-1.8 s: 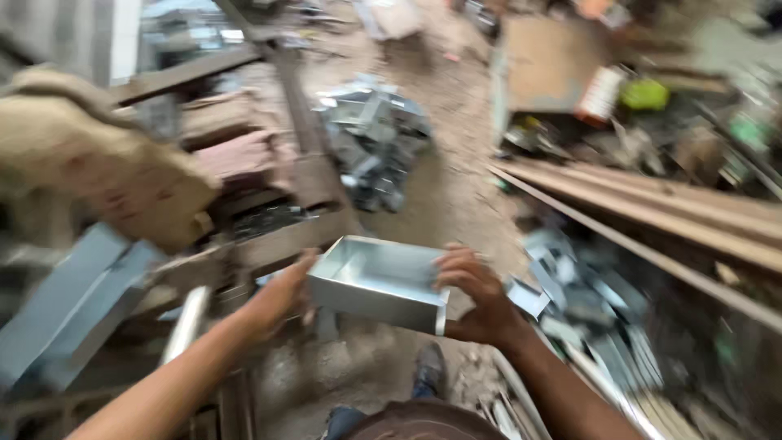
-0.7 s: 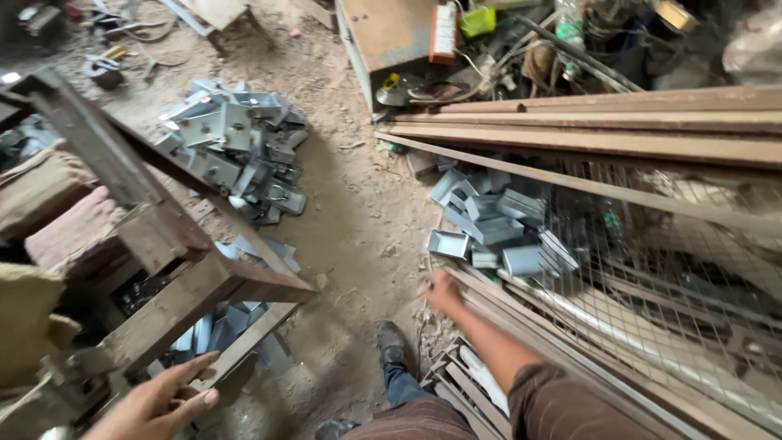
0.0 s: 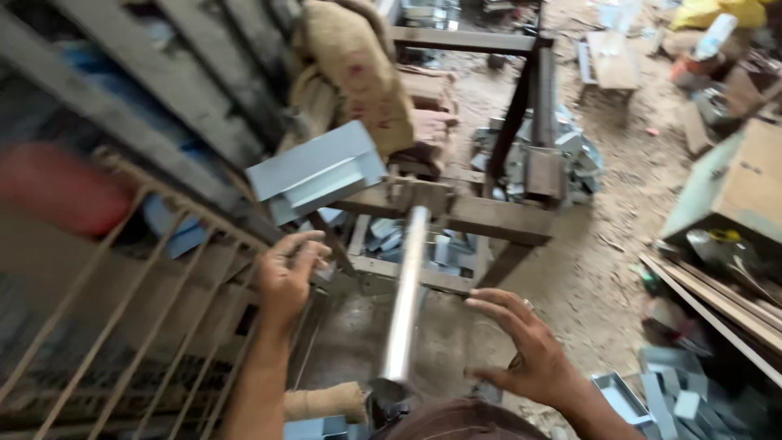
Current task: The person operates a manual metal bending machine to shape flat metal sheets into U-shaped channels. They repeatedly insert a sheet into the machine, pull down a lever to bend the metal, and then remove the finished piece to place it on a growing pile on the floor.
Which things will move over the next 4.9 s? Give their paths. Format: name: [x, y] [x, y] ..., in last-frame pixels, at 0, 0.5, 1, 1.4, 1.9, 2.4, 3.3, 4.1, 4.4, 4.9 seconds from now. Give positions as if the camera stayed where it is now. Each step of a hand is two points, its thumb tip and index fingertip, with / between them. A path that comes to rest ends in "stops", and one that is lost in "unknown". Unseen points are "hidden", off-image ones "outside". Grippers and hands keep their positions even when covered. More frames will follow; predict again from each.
flanged sheet metal piece: [312, 165] [312, 165] [90, 270] [19, 271] outside [180, 391] [279, 336] [267, 336] [274, 317] [296, 304]
steel pipe lever: [406, 299] [235, 388] [125, 423] [117, 424] outside [220, 208] [258, 108] [257, 103] [256, 107] [253, 118]
left hand: [316, 243]/[323, 232] [262, 267]/[250, 243] [180, 268]/[149, 219] [152, 260]/[99, 204] [152, 417]/[191, 379] [223, 379]/[249, 356] [295, 332]/[295, 318] [277, 315]/[284, 299] [277, 293]/[279, 277] [290, 283]/[291, 276]
right hand: [466, 369]/[468, 302] [324, 416]/[333, 397] outside/[288, 431] outside/[286, 434] outside/[280, 432] [223, 158]/[244, 147] [223, 70]/[262, 36] [222, 70]/[267, 35] [220, 69]/[250, 33] [217, 73]/[237, 42]

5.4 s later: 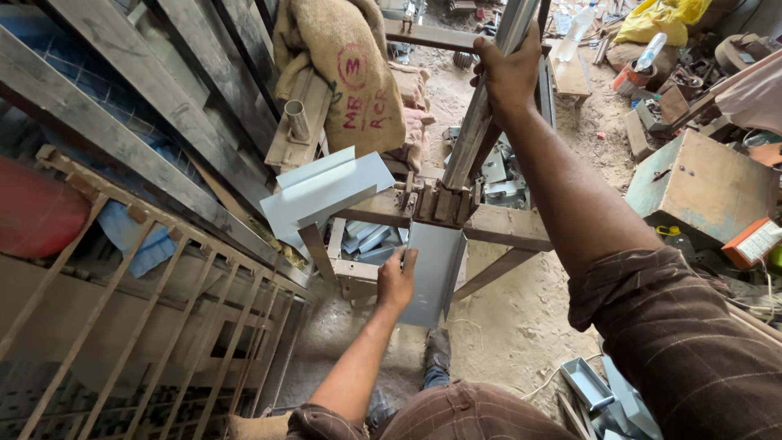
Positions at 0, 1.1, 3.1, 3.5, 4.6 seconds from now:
steel pipe lever: [489, 94] [492, 92] [520, 92] [510, 87] [484, 300]
left hand: [414, 249]/[408, 247] [413, 250]/[409, 244] [400, 267]/[403, 254] [356, 301]/[378, 285] [532, 341]/[544, 297]
right hand: [479, 41]/[512, 24] [479, 49]/[518, 29] outside outside [504, 334]/[494, 319]

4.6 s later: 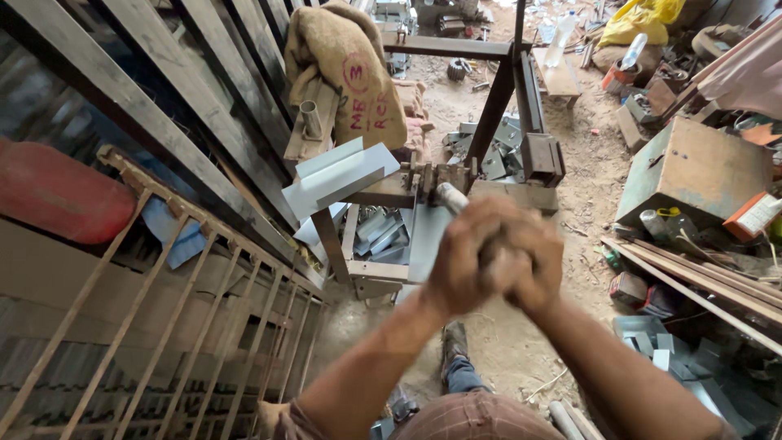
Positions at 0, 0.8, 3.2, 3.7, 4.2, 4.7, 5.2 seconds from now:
flanged sheet metal piece: [426, 242] [426, 242] [391, 243] [401, 272] [421, 277] [441, 267] [442, 257]
steel pipe lever: [480, 232] [478, 208] hidden hidden [476, 98] [476, 84] [476, 82]
left hand: [521, 252]/[530, 224] [391, 292]/[395, 287] [354, 262]/[383, 240] [378, 283]/[397, 274] [403, 280]/[399, 266] [419, 271]/[411, 256] [419, 259]/[411, 247]
right hand: [499, 259]/[492, 255] [502, 237]/[502, 238] unknown

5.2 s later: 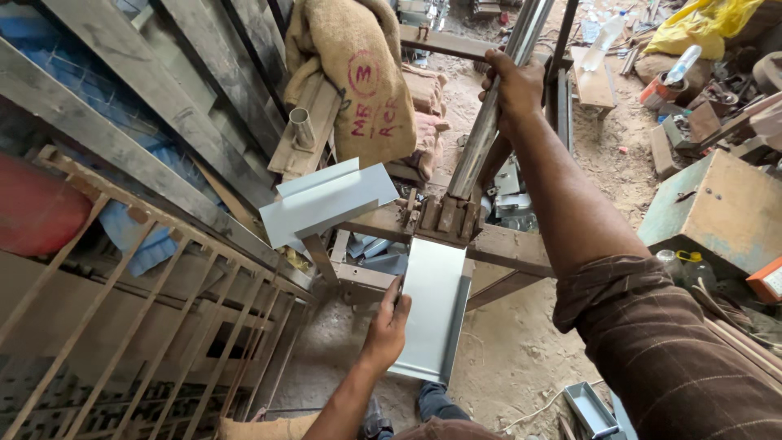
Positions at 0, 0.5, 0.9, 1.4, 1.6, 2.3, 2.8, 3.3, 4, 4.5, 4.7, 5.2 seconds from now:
flanged sheet metal piece: [430, 308] [430, 289] [432, 284] [429, 279] [426, 280] [425, 278] [429, 282] [427, 284] [431, 260] [425, 271] [425, 283] [424, 284]
steel pipe lever: [500, 100] [498, 95] [515, 95] [521, 98] [516, 100] [516, 174] [493, 279] [471, 319] [478, 282] [475, 299] [483, 285] [514, 136]
left hand: [406, 295]/[402, 274] [411, 265]/[405, 246] [414, 267]/[393, 243] [408, 263]/[404, 242] [407, 264]/[402, 243] [428, 343]/[427, 322] [438, 341]/[435, 320] [444, 334]/[436, 317] [444, 289]/[444, 286] [433, 326]/[438, 316] [431, 326]/[435, 323] [437, 325]/[434, 328]
right hand: [489, 51]/[500, 58] [488, 52]/[499, 55] [496, 70]/[509, 67] [491, 110]/[490, 107] [591, 52]/[513, 67] [636, 80]/[551, 125] [604, 290]/[516, 294] [607, 426]/[485, 357] [620, 347]/[500, 310] [530, 379]/[487, 336] [587, 374]/[503, 288] [589, 20]/[560, 40]

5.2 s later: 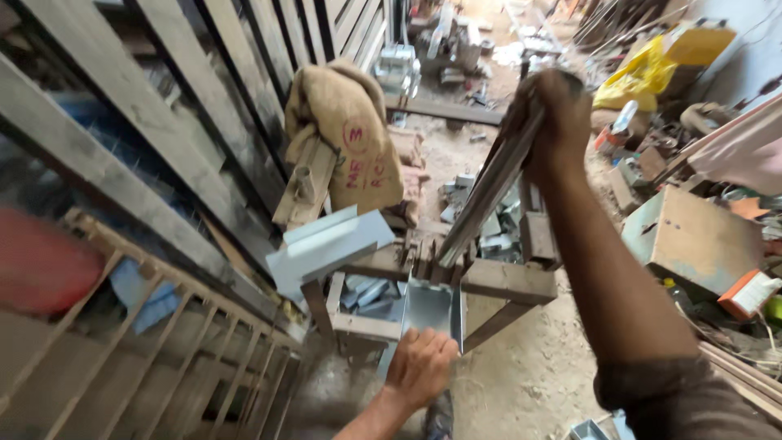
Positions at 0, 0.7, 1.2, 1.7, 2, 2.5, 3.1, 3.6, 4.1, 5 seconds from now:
steel pipe lever: [501, 171] [517, 189] [507, 202] [486, 334] [511, 267] [510, 238] [490, 319] [509, 239] stops
left hand: [448, 357]/[446, 360] [442, 349]/[452, 350] [439, 353]/[451, 354] [437, 359]/[440, 360] [437, 357]/[440, 361] [439, 357]/[441, 360] [443, 357]/[446, 362] [446, 358]/[449, 362] [443, 352]/[450, 354] [468, 359]/[456, 351]
right hand: [549, 77]/[528, 93] [550, 117]/[536, 131] [535, 133]/[527, 148] [489, 391]/[489, 353] [530, 233]/[522, 234] [536, 197]/[518, 199] [486, 367]/[485, 339] [529, 198]/[514, 193] [530, 203]/[516, 200] [535, 194]/[531, 190]

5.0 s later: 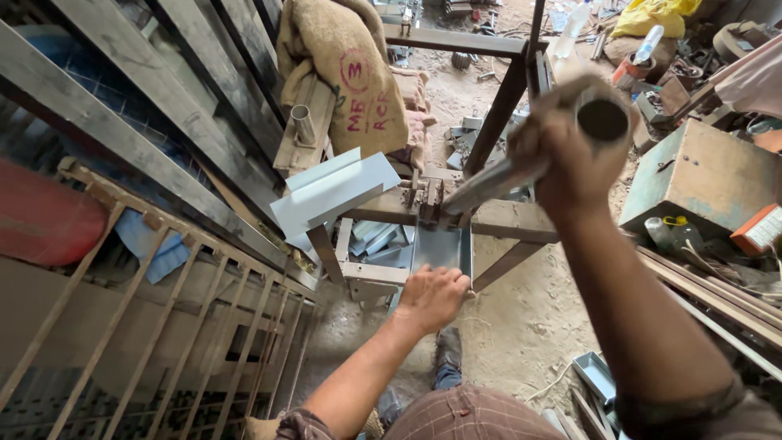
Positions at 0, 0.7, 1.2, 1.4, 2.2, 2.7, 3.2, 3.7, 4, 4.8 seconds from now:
flanged sheet metal piece: [442, 254] [439, 257] [440, 263] [442, 261] [439, 300] [316, 304] [412, 300] [498, 274] [495, 284] [531, 290]
steel pipe lever: [523, 166] [492, 271] [491, 283] [514, 220] [498, 89] [488, 273] [476, 343] stops
left hand: [472, 298]/[460, 291] [454, 294]/[451, 298] [450, 299]/[452, 302] [451, 300]/[452, 301] [467, 303]/[440, 300] [172, 350]/[232, 326] [291, 360]/[305, 306] [387, 237]/[428, 215] [393, 224]/[443, 215] [423, 230]/[473, 220]
right hand: [549, 114]/[544, 113] [501, 330]/[504, 287] [507, 337]/[512, 306] [543, 199]/[547, 211] outside [497, 326]/[504, 305] [609, 292]/[508, 265] [592, 297]/[589, 221] [589, 321]/[600, 226] [692, 276]/[568, 244]

